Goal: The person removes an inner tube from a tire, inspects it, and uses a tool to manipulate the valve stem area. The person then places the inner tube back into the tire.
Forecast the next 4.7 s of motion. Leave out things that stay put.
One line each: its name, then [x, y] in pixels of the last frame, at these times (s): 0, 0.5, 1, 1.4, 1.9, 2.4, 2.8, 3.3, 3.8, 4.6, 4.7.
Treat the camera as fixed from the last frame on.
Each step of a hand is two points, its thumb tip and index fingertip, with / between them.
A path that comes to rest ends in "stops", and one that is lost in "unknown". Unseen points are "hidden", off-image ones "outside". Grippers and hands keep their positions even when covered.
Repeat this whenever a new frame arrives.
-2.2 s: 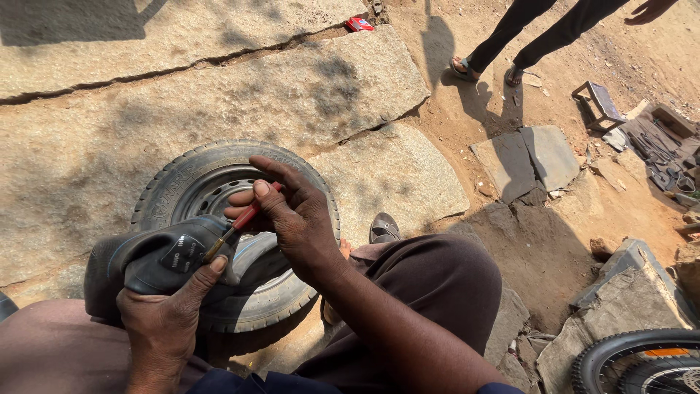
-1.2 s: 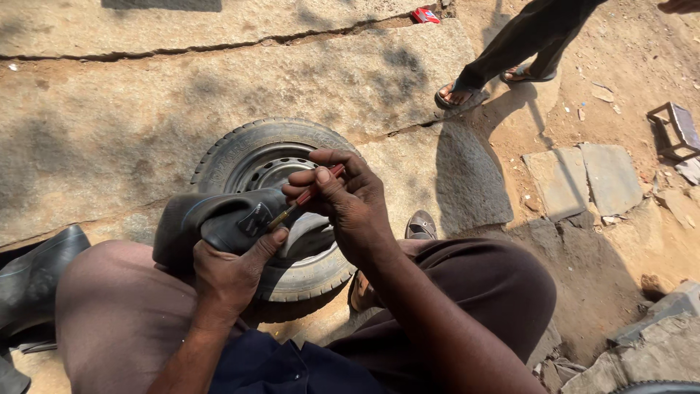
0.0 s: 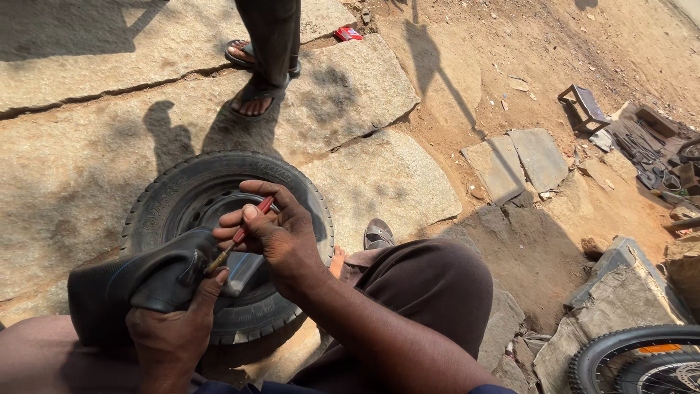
black rubber inner tube: [153, 279] [147, 280] [143, 279] [143, 281] [143, 281] [142, 277] [146, 260] [174, 241] [181, 246] [183, 234] [189, 233]
red-handled valve tool: [243, 231] [242, 232] [237, 232] [238, 233] [237, 234] [235, 228] hidden hidden hidden [281, 220] [269, 228]
left hand: [221, 275]/[209, 273] [221, 275]/[209, 276] [214, 273]/[203, 271] [219, 274]/[205, 269] [218, 273]/[204, 269] [211, 272]/[195, 270] [190, 261]/[185, 249] [230, 306]/[225, 256] [222, 293]/[226, 274] [174, 258]/[188, 247] [167, 257]/[185, 244]
right hand: [249, 207]/[244, 186] [250, 207]/[243, 187] [245, 207]/[236, 186] [245, 208]/[240, 186] [244, 207]/[241, 184] [246, 204]/[240, 184] [244, 211]/[233, 203] [192, 277]/[189, 265] [193, 290]/[184, 265] [235, 228]/[249, 211] [222, 238]/[243, 228]

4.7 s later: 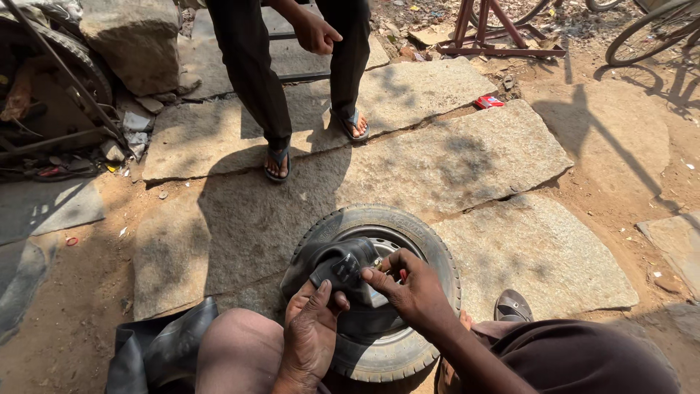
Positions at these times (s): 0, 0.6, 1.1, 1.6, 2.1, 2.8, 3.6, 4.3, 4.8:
black rubber inner tube: [341, 266] [335, 268] [332, 300] [290, 262] [334, 251] [355, 261] [341, 256] [350, 250] [339, 245]
red-handled valve tool: [401, 274] hidden hidden hidden [407, 276] [423, 266] [420, 270] [435, 262] hidden
left hand: [325, 281]/[338, 274] [317, 278]/[319, 281] [293, 277]/[332, 270] [278, 257]/[281, 243] [333, 282]/[346, 292] [342, 247]/[340, 269] [331, 251]/[343, 266] [346, 279]/[355, 267] [302, 223]/[313, 204]
right hand: [364, 274]/[380, 269] [369, 299]/[384, 306] [366, 338]/[378, 350] [371, 322]/[384, 322] [371, 288]/[366, 284] [388, 263]/[404, 278] [383, 276]/[383, 275] [396, 260]/[400, 265] [379, 263]/[375, 262]

